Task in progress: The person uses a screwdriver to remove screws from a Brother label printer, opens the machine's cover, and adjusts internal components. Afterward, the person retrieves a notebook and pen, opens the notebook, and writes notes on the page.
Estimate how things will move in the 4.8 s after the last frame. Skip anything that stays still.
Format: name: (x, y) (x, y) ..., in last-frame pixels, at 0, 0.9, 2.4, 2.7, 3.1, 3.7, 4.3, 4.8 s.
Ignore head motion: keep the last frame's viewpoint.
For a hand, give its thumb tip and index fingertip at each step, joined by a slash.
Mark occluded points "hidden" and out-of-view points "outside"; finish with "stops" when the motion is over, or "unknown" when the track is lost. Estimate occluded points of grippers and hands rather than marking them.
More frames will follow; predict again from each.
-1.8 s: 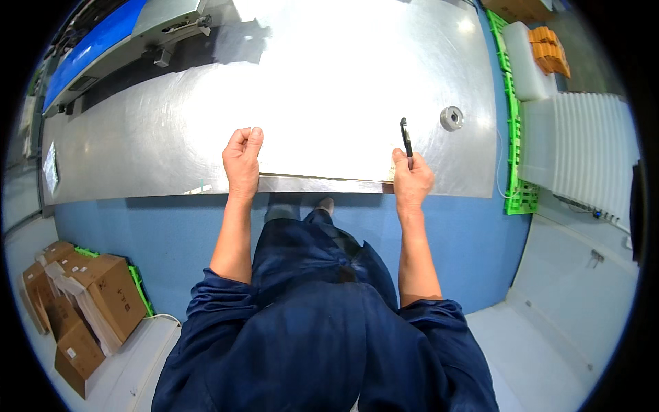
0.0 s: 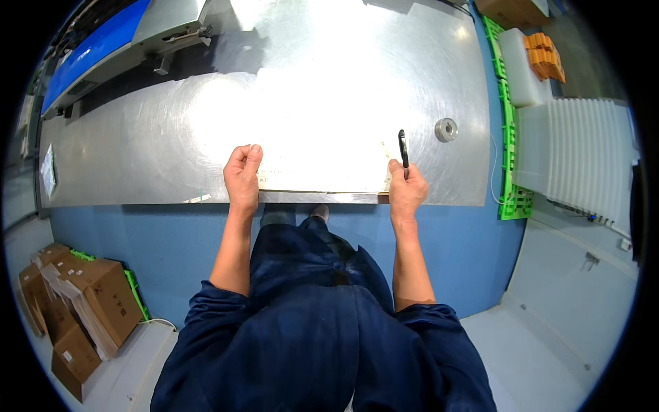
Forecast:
open paper notebook: (325, 142) (326, 140) (338, 126) (334, 125) stops
pen with black grip: (405, 154) (404, 154) (409, 150) (408, 148) (407, 148) (407, 149) (406, 149) (381, 134)
pen cap with black clip: (402, 137) (402, 137) (405, 134) (404, 133) (404, 132) (403, 132) (403, 132) (373, 118)
right hand: (393, 162)/(396, 179) (393, 162)/(396, 175) (400, 156)/(402, 172) (400, 155)/(403, 171) (399, 155)/(403, 169) (398, 156)/(402, 169) (398, 156)/(402, 169) (376, 155)/(390, 144)

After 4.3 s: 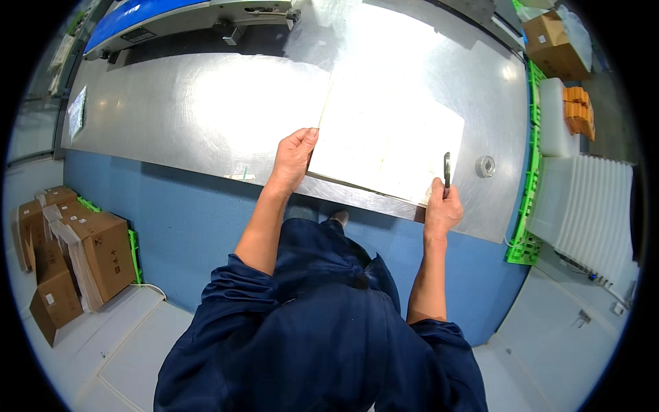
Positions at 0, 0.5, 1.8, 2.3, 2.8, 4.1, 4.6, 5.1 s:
pen with black grip: (447, 175) (430, 156) (396, 149) (389, 151) (388, 152) (383, 147) (381, 149) (381, 152)
pen cap with black clip: (447, 159) (426, 140) (390, 131) (379, 136) (379, 137) (373, 132) stops
right hand: (438, 180)/(438, 193) (422, 175)/(436, 167) (399, 166)/(402, 158) (395, 168)/(398, 158) (394, 168)/(398, 157) (392, 163)/(393, 161) (391, 162)/(391, 161) (391, 167)/(391, 167)

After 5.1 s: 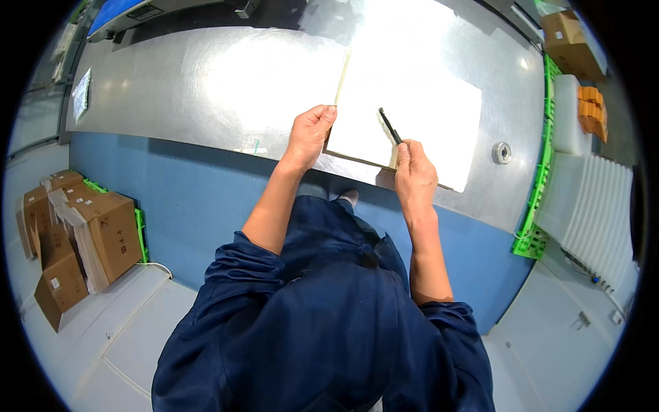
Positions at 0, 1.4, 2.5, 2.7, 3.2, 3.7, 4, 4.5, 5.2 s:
pen with black grip: (393, 131) (396, 136) (409, 136) (411, 136) (408, 136) (406, 138) (390, 145) (355, 154) (440, 148)
pen cap with black clip: (383, 114) (390, 117) (410, 118) (412, 117) (410, 118) (406, 117) (381, 126) (340, 139) (446, 129)
left hand: (333, 107)/(345, 115) (323, 108)/(334, 114) stops
right hand: (404, 146)/(403, 147) (403, 149)/(394, 155) (387, 150)/(395, 155) (388, 150)/(395, 155) (386, 152)/(395, 155) (387, 152)/(396, 157) (391, 160)/(398, 156) (356, 165)/(372, 155) (415, 153)/(415, 164)

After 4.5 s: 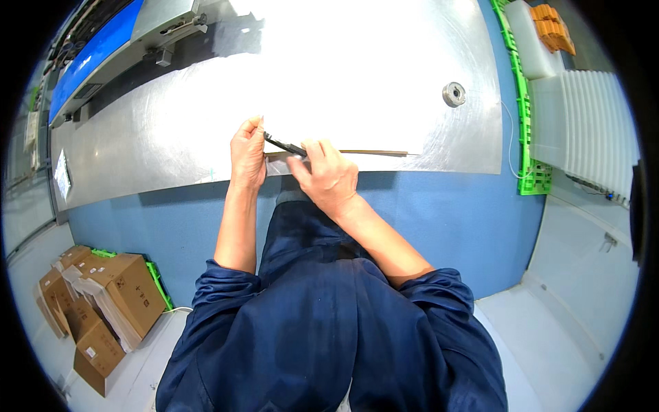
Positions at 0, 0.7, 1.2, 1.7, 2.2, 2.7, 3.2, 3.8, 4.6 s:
pen with black grip: (290, 147) (372, 110) (421, 125) (424, 127) (418, 119) (417, 126) (348, 131) (328, 121) (327, 107)
pen cap with black clip: (271, 139) (371, 89) (426, 107) (430, 109) (419, 101) (418, 109) (329, 126) (310, 116) (309, 99)
right hand: (296, 158)/(306, 142) (348, 125)/(353, 135) (396, 132)/(397, 143) (398, 134)/(400, 143) (401, 131)/(401, 142) (403, 140)/(404, 153) (377, 134)/(362, 105) (347, 124)/(336, 104) (329, 117)/(341, 90)

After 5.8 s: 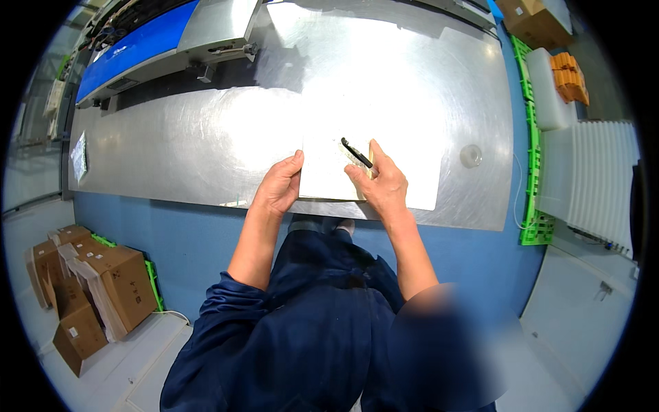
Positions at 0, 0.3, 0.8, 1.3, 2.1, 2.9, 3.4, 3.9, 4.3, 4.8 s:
open paper notebook: (371, 149) (372, 150) (371, 148) (363, 146) (370, 152) (377, 156) (375, 154) (378, 149) (379, 151) (356, 153)
pen with black grip: (360, 157) (362, 157) (362, 156) (383, 144) (381, 178) (422, 195) (430, 169) (411, 163) (409, 166) (395, 153)
pen cap with black clip: (347, 144) (348, 143) (349, 143) (372, 120) (368, 165) (420, 178) (430, 154) (405, 148) (402, 151) (383, 141)
left hand: (300, 150)/(315, 152) (302, 149)/(317, 150) (308, 151)/(317, 155) (338, 162)/(313, 157) (311, 156)/(298, 145) (387, 163)/(385, 129) (370, 141)/(382, 120) (384, 154)/(390, 126) (397, 142)/(402, 114) (369, 164)/(370, 131)
right hand: (347, 169)/(376, 145) (347, 169)/(376, 146) (347, 169)/(377, 146) (372, 159)/(381, 162) (375, 184)/(374, 167) (404, 199)/(407, 197) (419, 170)/(419, 174) (412, 167)/(415, 167) (412, 165)/(417, 169) (402, 151)/(406, 154)

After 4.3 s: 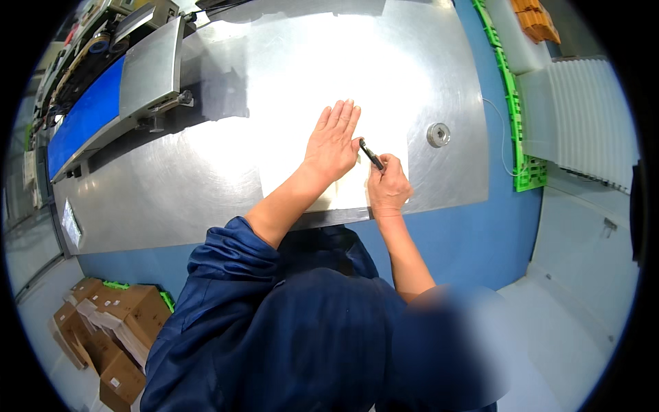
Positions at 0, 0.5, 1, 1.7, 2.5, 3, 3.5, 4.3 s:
open paper notebook: (336, 161) (314, 165) stops
pen with black grip: (375, 160) (357, 152) (350, 155) (370, 231) (510, 214) (442, 202) (427, 198) (430, 188)
pen cap with black clip: (364, 145) (342, 143) (335, 148) (348, 233) (351, 205) (360, 211) (363, 210) (421, 236)
left hand: (357, 138)/(357, 108) (333, 168)/(327, 136) (322, 118)/(311, 93) (348, 239)/(334, 236) (340, 221)/(340, 209) (361, 221)/(358, 208) (366, 217)/(364, 210) (344, 204)/(337, 180)
right hand: (377, 158)/(384, 161) (364, 147)/(368, 150) (360, 149)/(365, 152) (386, 240)/(398, 234) (504, 217)/(496, 194) (433, 200)/(424, 185) (420, 196)/(412, 186) (402, 169)/(408, 157)

